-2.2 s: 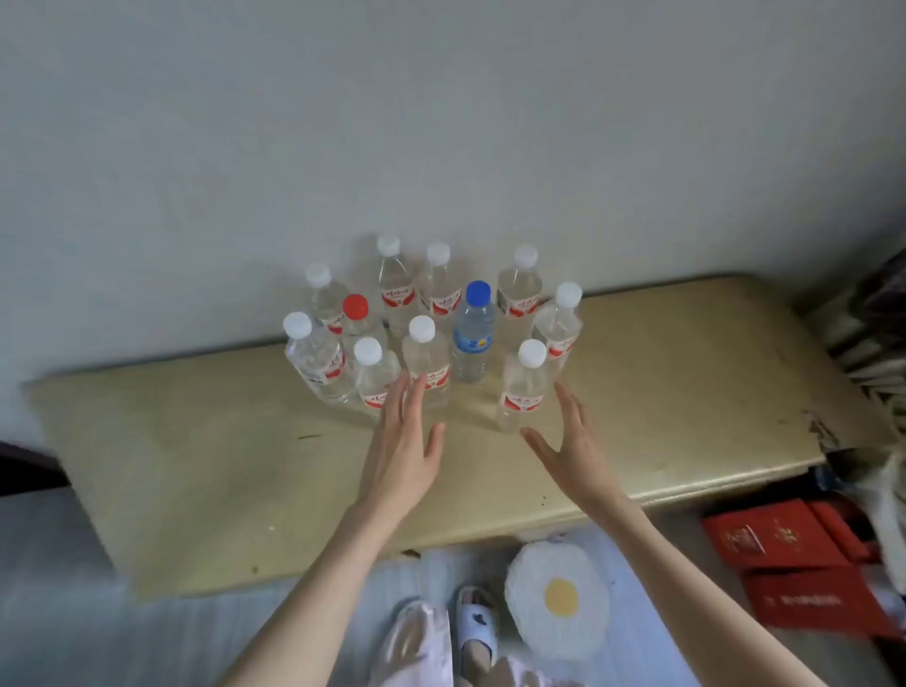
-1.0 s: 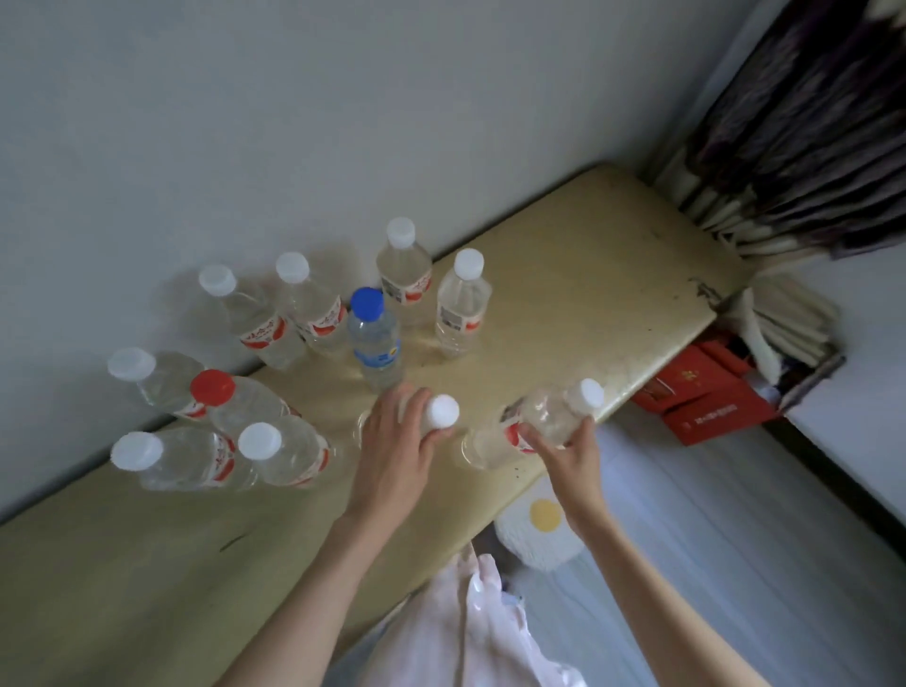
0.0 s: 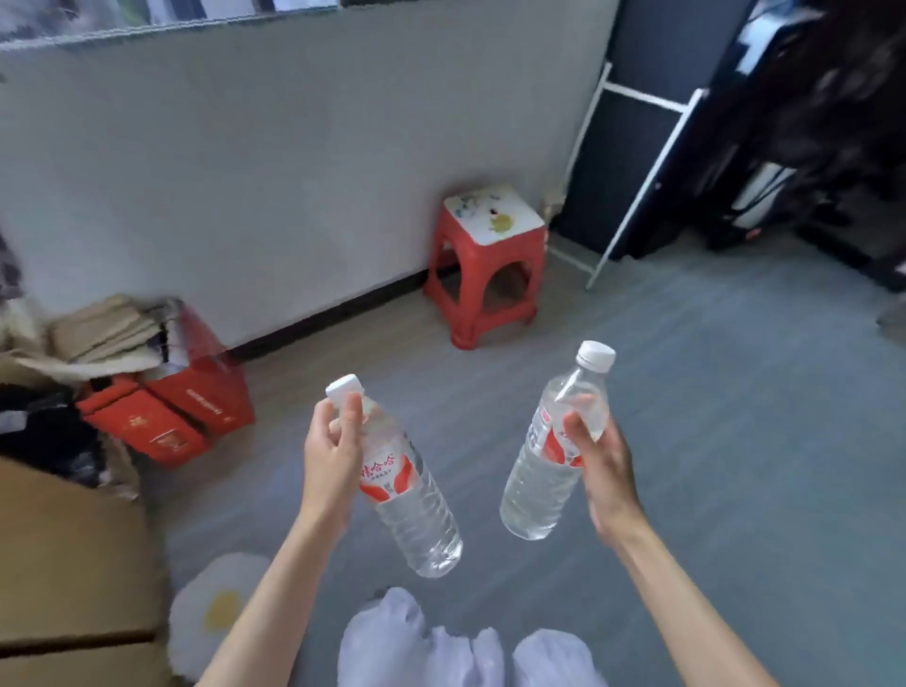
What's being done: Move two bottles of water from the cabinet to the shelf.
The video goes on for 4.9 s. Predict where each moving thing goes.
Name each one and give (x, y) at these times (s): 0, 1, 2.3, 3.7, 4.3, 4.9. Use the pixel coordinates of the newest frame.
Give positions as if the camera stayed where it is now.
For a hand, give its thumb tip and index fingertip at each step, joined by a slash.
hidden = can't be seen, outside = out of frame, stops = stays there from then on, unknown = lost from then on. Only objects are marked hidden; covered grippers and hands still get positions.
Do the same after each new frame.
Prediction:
white-capped water bottle with red and white label: (395, 479) outside outside outside outside outside
white-capped water bottle with red and white label: (558, 442) outside outside outside outside outside
left hand: (359, 394)/(368, 411) outside outside outside outside outside
right hand: (564, 417)/(561, 399) outside outside outside outside outside

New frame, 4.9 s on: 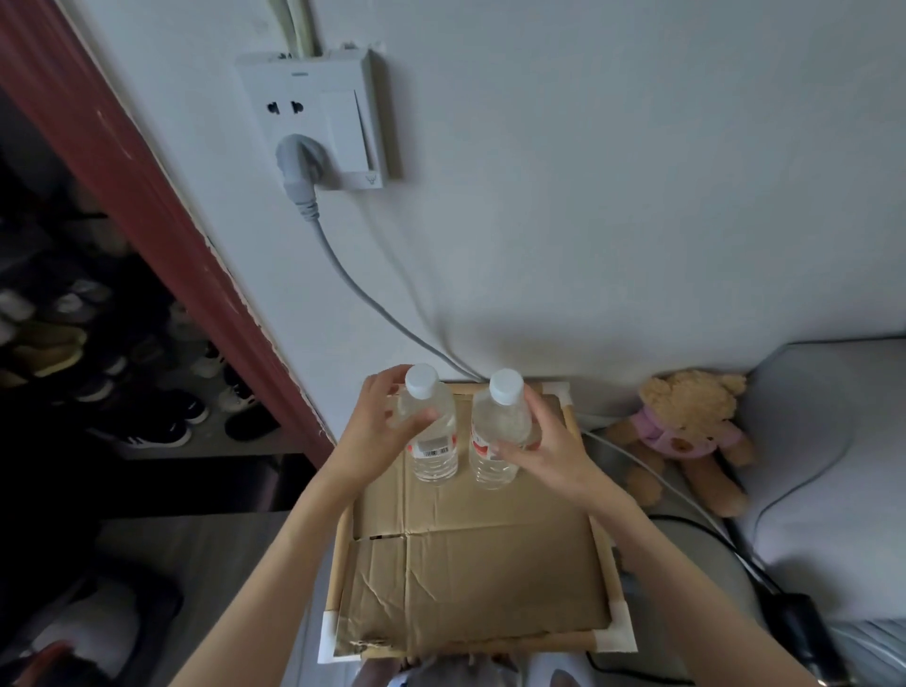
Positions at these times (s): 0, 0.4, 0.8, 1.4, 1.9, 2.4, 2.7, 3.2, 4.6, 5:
white-capped water bottle with red and white label: (429, 426) (434, 425) (437, 423) (438, 422) (438, 424) (426, 382) (426, 380) (426, 379) hidden hidden
white-capped water bottle with red and white label: (500, 431) (496, 425) (498, 427) (496, 427) (495, 414) (480, 375) (481, 373) (478, 372) hidden hidden
left hand: (432, 409)/(418, 369) (415, 426)/(438, 383) (451, 426)/(418, 388) (447, 447)/(410, 390) (437, 458)/(425, 434) (426, 417)/(415, 390) (427, 416)/(416, 388) (433, 422)/(405, 381) unknown
right hand: (481, 446)/(504, 380) (465, 435)/(510, 395) (475, 448)/(512, 405) (468, 459)/(499, 419) (474, 448)/(483, 424) (464, 411)/(471, 385) (460, 414)/(468, 386) (452, 416)/(481, 380) unknown

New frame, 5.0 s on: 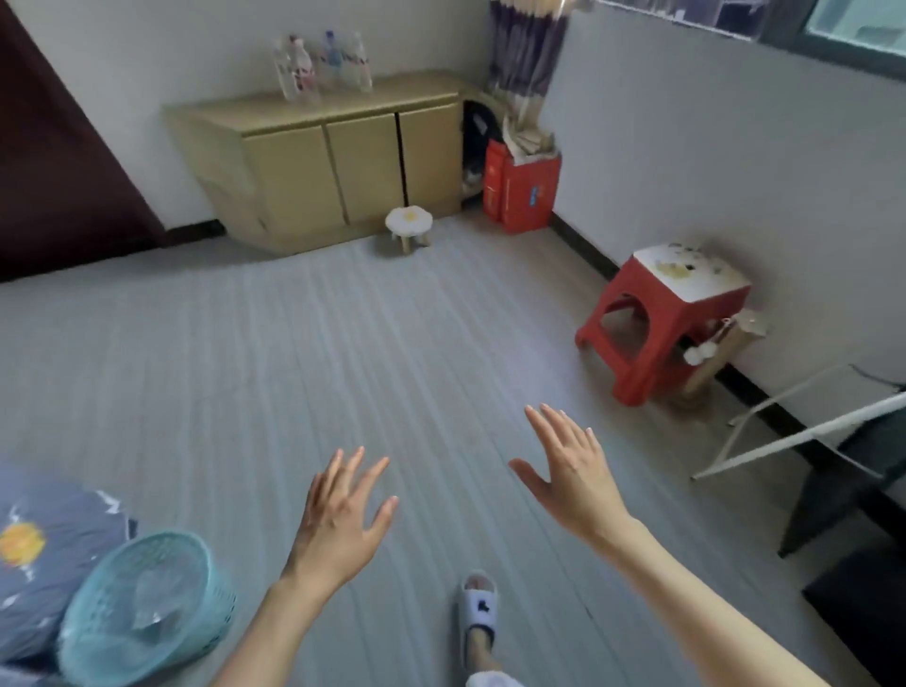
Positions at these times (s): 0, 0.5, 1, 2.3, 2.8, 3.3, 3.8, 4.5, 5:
white-capped water bottle with red and white label: (285, 69) (285, 69) (285, 69) (285, 69) (285, 69) (283, 66) (281, 62) (320, 40) (361, 70)
white-capped water bottle with red and white label: (304, 74) (304, 74) (304, 74) (304, 74) (304, 74) (310, 74) (303, 62) (335, 44) (356, 70)
left hand: (395, 491)/(382, 449) (346, 287)/(330, 266) (301, 151)/(292, 137) (277, 77)/(271, 74) (286, 80)/(274, 79) (290, 67)/(275, 68) (283, 61)/(278, 64) (316, 30)/(328, 43) (360, 56)/(373, 72)
right hand: (512, 455)/(529, 402) (406, 261)/(411, 230) (352, 139)/(362, 121) (312, 72)/(319, 64) (304, 72)/(316, 70) (298, 74)/(312, 80) (295, 68)/(305, 62) (326, 43)/(345, 48) (350, 60)/(368, 80)

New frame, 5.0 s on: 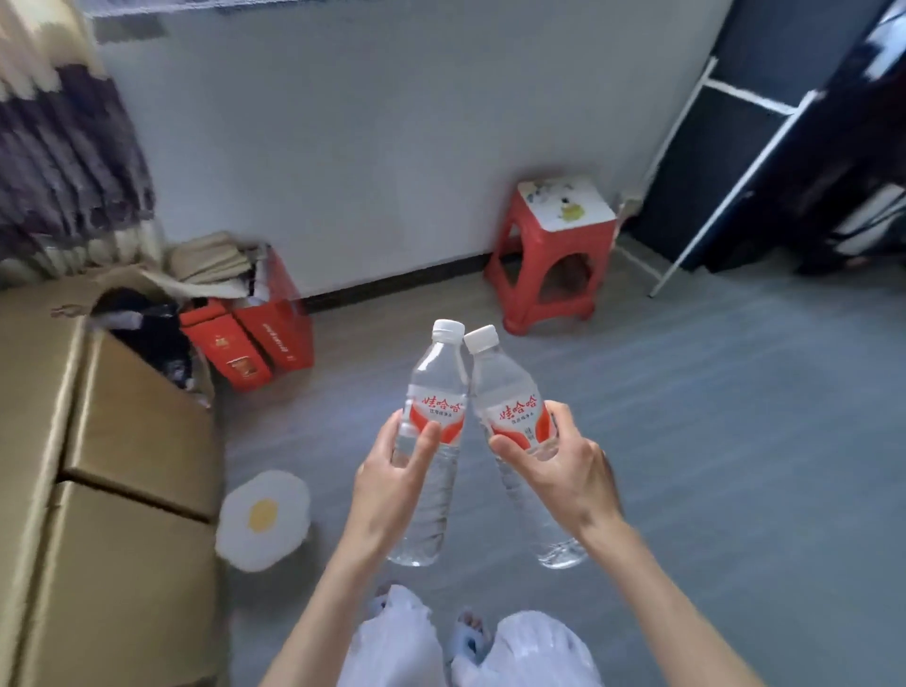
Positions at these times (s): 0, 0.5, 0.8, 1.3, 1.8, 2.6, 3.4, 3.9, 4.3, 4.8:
white-capped water bottle with red and white label: (430, 439) (771, 340) outside outside outside outside outside outside outside outside
white-capped water bottle with red and white label: (521, 439) (872, 370) outside outside outside outside outside outside outside outside
left hand: (439, 422)/(433, 407) (800, 327)/(786, 330) outside outside outside outside outside outside outside outside
right hand: (496, 449)/(526, 415) (863, 355)/(868, 369) outside outside outside outside outside outside outside outside

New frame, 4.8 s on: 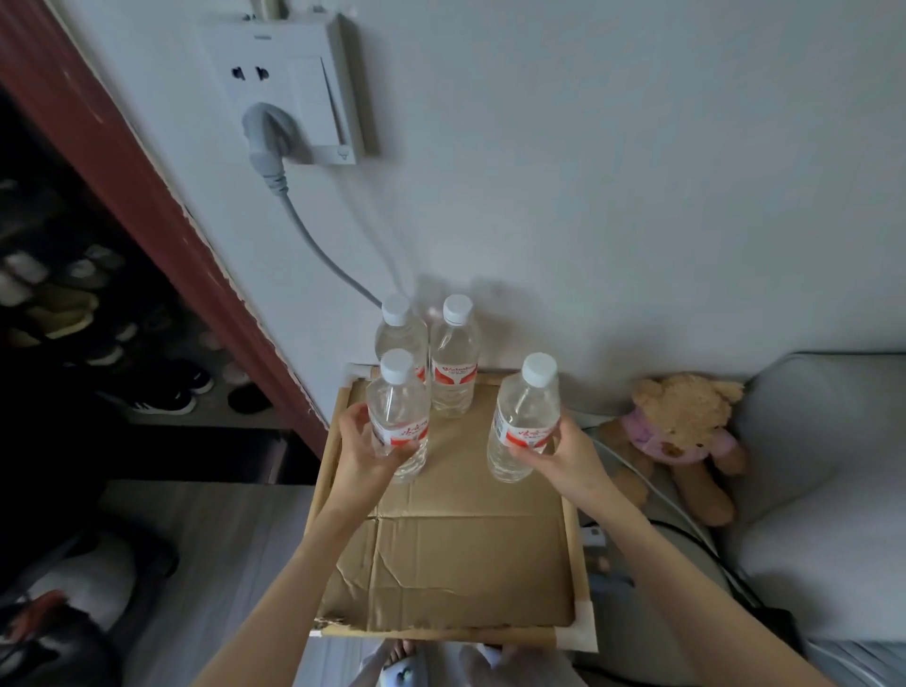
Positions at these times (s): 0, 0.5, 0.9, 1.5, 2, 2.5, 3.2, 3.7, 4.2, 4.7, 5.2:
white-capped water bottle with red and white label: (524, 421) (514, 403) (509, 400) (496, 402) (497, 395) (505, 396) (509, 358) (503, 359) stops
left hand: (421, 443)/(377, 401) (420, 449)/(384, 400) (425, 450)/(377, 394) (432, 446)/(396, 404) (434, 441)/(385, 413) (415, 447)/(397, 415) (414, 440)/(400, 404) (413, 436)/(399, 403) (412, 439)/(390, 390) (416, 438)/(397, 396) (336, 547)/(312, 491)
right hand: (501, 446)/(522, 403) (498, 430)/(521, 385) (495, 428)/(509, 388) (472, 427)/(502, 392) (468, 420)/(517, 392) (479, 428)/(509, 393) (485, 390)/(516, 375) (477, 391)/(510, 370) (482, 397)/(513, 372) (487, 394)/(516, 374) (450, 506)/(467, 450)

